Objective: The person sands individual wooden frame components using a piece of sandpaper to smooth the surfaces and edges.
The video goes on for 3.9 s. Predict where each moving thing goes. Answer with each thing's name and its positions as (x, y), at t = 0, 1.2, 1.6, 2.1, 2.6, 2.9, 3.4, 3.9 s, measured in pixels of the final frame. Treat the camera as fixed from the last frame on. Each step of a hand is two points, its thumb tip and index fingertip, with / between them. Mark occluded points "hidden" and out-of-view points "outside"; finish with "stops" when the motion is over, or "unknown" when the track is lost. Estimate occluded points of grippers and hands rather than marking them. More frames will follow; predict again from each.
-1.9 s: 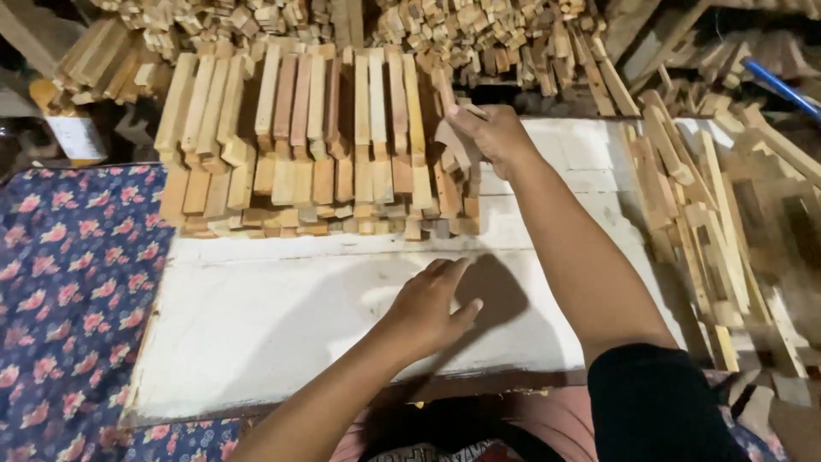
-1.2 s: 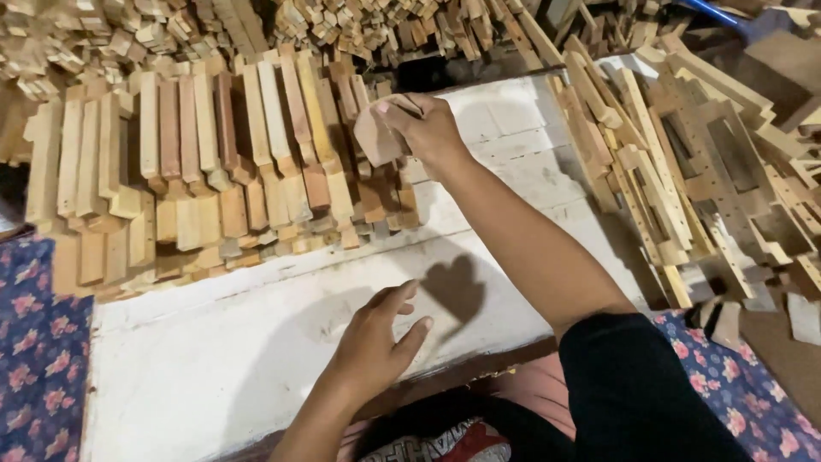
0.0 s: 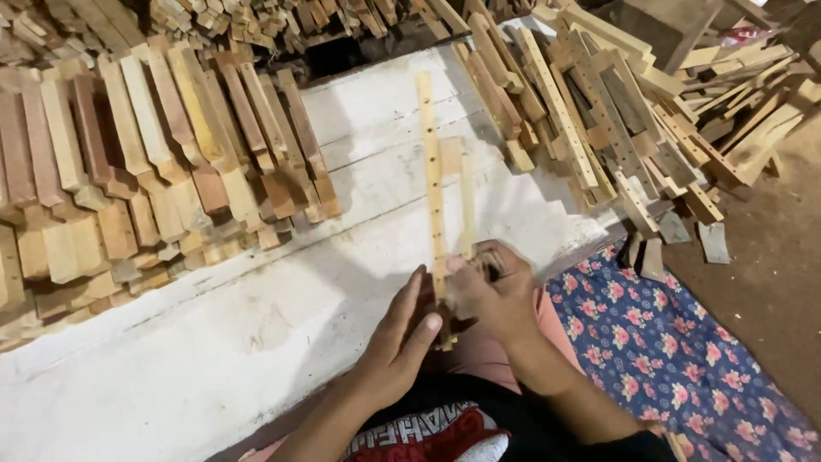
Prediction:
piece of sandpaper: (482, 269) (375, 256) (362, 260) (380, 204) (384, 261) (387, 243) (363, 249) hidden
drilled wooden frame piece with pale handle: (443, 208) (380, 281) (369, 284) (372, 283) (365, 265) (366, 280) (364, 302) (353, 278)
left hand: (432, 319)/(422, 271) (362, 322)/(386, 312) (350, 327)/(377, 326) (356, 333)/(378, 310) (358, 345)/(350, 301) (360, 349)/(360, 306) (334, 342)/(375, 339) (315, 335)/(361, 327)
right hand: (458, 266)/(466, 272) (402, 260)/(375, 252) (392, 271)/(364, 262) (403, 224)/(379, 204) (389, 273)/(377, 273) (402, 255)/(385, 244) (382, 255)/(355, 239) (363, 327)/(349, 310)

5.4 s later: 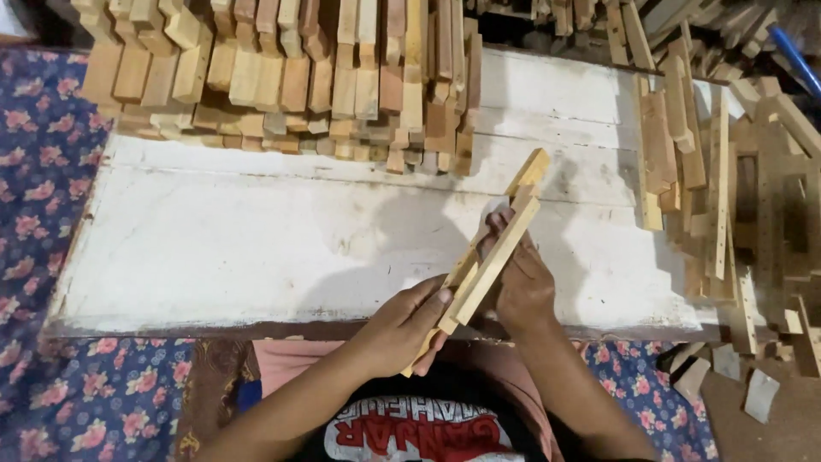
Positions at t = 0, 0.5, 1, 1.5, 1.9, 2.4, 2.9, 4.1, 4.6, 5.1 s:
piece of sandpaper: (499, 216) (460, 264) (575, 170) (563, 175) (443, 264) (474, 242) (544, 212) (454, 319) (490, 264) (556, 219)
drilled wooden frame piece with pale handle: (485, 261) (466, 259) (476, 287) (475, 275) (474, 257) (475, 257) (469, 266) (501, 222) (487, 267) (479, 287)
left hand: (445, 297)/(468, 287) (424, 299)/(448, 288) (424, 313)/(448, 339) (428, 332)/(448, 293) (433, 326)/(408, 324) (419, 306)/(403, 295) (415, 309)/(399, 293) (457, 278)/(459, 249) (449, 314)/(468, 278) (441, 322)/(464, 291)
right hand: (480, 245)/(484, 232) (454, 315)/(448, 293) (567, 207)/(554, 183) (578, 202)/(548, 181) (446, 317)/(425, 299) (485, 277)/(460, 259) (554, 232)/(535, 204) (459, 332)/(466, 278) (465, 306)/(463, 288) (552, 237)/(545, 220)

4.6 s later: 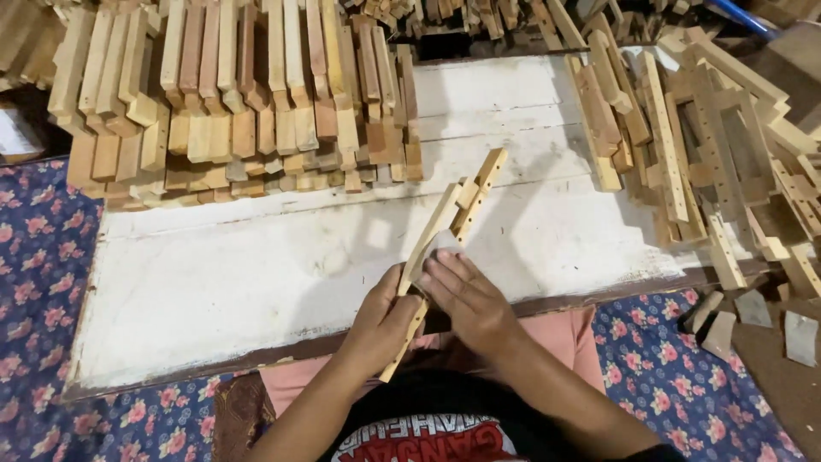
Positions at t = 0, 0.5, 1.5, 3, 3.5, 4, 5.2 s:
piece of sandpaper: (441, 250) (494, 198) (539, 164) (519, 190) (499, 209) (465, 209) (446, 232)
drilled wooden frame piece with pale handle: (439, 254) (437, 274) (441, 277) (453, 284) (456, 271) (438, 272) (426, 267)
left hand: (412, 303)/(427, 269) (407, 313)/(427, 281) (407, 339)/(419, 292) (418, 365)/(424, 320) (427, 338)/(422, 310) (421, 331)/(410, 309) (380, 311)/(378, 288)
right hand: (429, 294)/(420, 277) (496, 214)/(485, 201) (550, 190)/(542, 177) (518, 210)/(505, 195) (499, 231)/(481, 221) (468, 236)/(451, 222) (457, 248)/(433, 234)

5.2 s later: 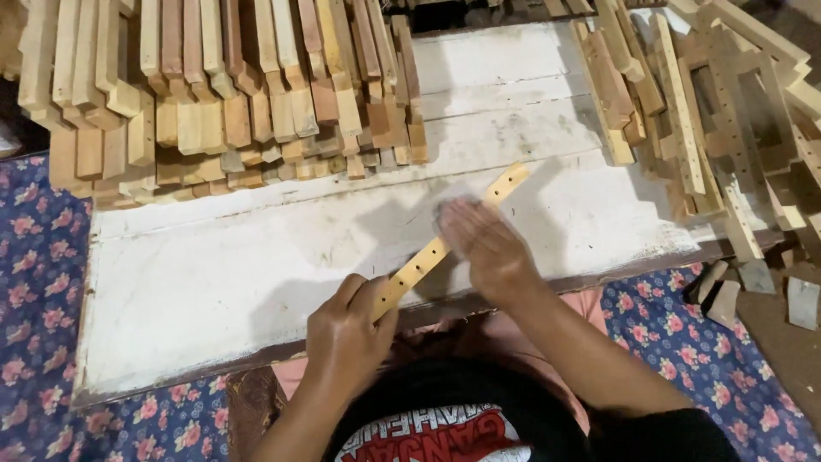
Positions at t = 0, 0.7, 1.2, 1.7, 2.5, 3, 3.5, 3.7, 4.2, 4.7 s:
piece of sandpaper: (452, 217) (429, 286) (435, 243) (434, 248) (495, 188) (521, 169) (511, 185) (485, 246) (441, 131) (165, 56)
drilled wooden frame piece with pale handle: (432, 254) (404, 163) (428, 234) (426, 245) (441, 265) (432, 253) (439, 260) (422, 218) (402, 106) (152, 60)
left hand: (386, 303)/(383, 279) (403, 244)/(389, 201) (403, 275)/(419, 272) (399, 292)/(411, 279) (412, 314)/(405, 293) (396, 314)/(396, 268) (397, 309)/(401, 270) (404, 295)/(396, 251) (340, 234)/(264, 178) (117, 171)/(51, 153)
right hand: (464, 233)/(438, 220) (416, 281)/(410, 245) (429, 290)/(402, 277) (451, 266)/(421, 257) (497, 192)/(487, 175) (536, 191)/(509, 160) (514, 188)/(489, 181) (480, 235)/(480, 210) (409, 101)/(414, 94) (131, 30)/(157, 16)

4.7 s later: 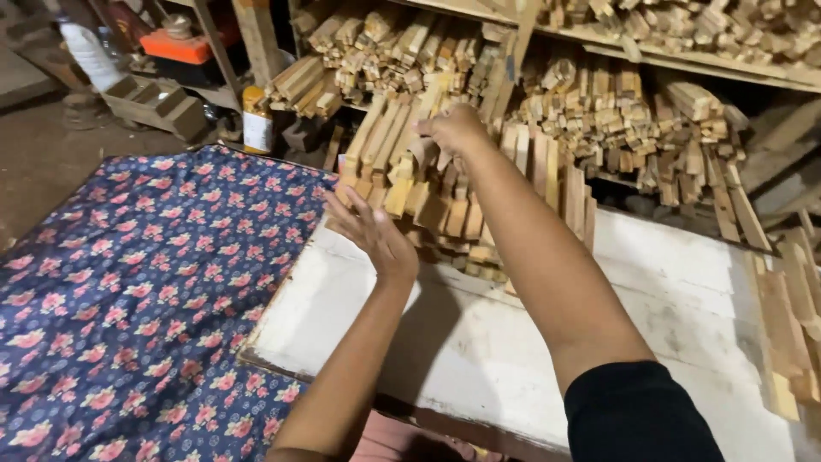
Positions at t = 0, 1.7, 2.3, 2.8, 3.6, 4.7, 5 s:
piece of sandpaper: (428, 149) outside (757, 438) (764, 423) (674, 350) (629, 382) (717, 366)
drilled wooden frame piece with pale handle: (418, 148) hidden hidden (445, 145) stops
drilled wooden frame piece with yellow handle: outside outside (739, 296) (611, 330) (616, 368) (617, 360) (629, 374)
left hand: (374, 208)/(346, 182) (452, 315)/(447, 282) (677, 408)/(663, 361) (594, 395)/(591, 405) (575, 423)/(587, 420) (581, 414)/(588, 414) (597, 422)/(607, 423)
right hand: (422, 129)/(439, 126) outside (732, 414)/(741, 406) (774, 444)/(775, 421) (675, 371)/(660, 349) (612, 381)/(621, 374) (702, 356)/(711, 354)

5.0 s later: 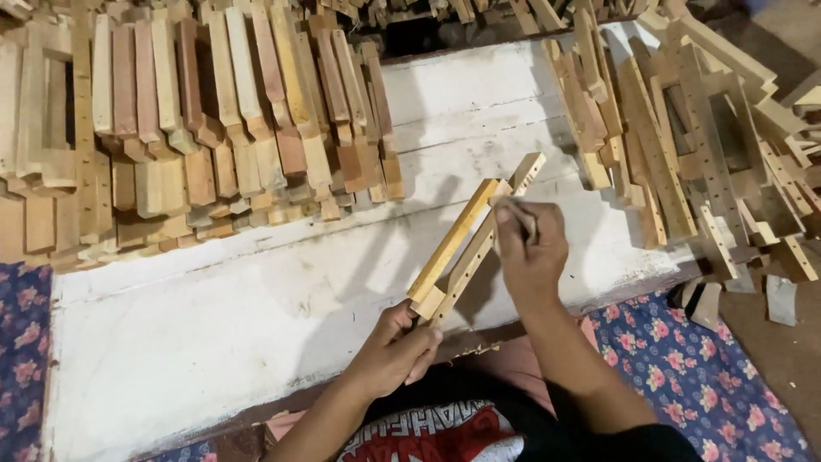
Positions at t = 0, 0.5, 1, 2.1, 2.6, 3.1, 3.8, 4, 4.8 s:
piece of sandpaper: (516, 216) (455, 271) (480, 252) (478, 217) (544, 231) (444, 272) (464, 249) (485, 215) (499, 218)
drilled wooden frame piece with yellow handle: (466, 248) (459, 229) (463, 230) (468, 243) (454, 235) (461, 243) (463, 261) (460, 270) (469, 281)
left hand: (438, 328)/(450, 319) (433, 322)/(439, 318) (434, 322)/(426, 275) (425, 325)/(419, 273) (423, 323)/(411, 274) (422, 334)/(423, 285) (428, 336)/(434, 294) (429, 335)/(435, 294) (457, 331)/(433, 305)
right hand: (501, 213)/(509, 206) (443, 274)/(452, 265) (468, 265)/(467, 247) (476, 217)/(479, 205) (535, 224)/(545, 223) (428, 271)/(434, 253) (442, 252)/(445, 242) (465, 218)/(475, 212) (479, 220)/(486, 212)

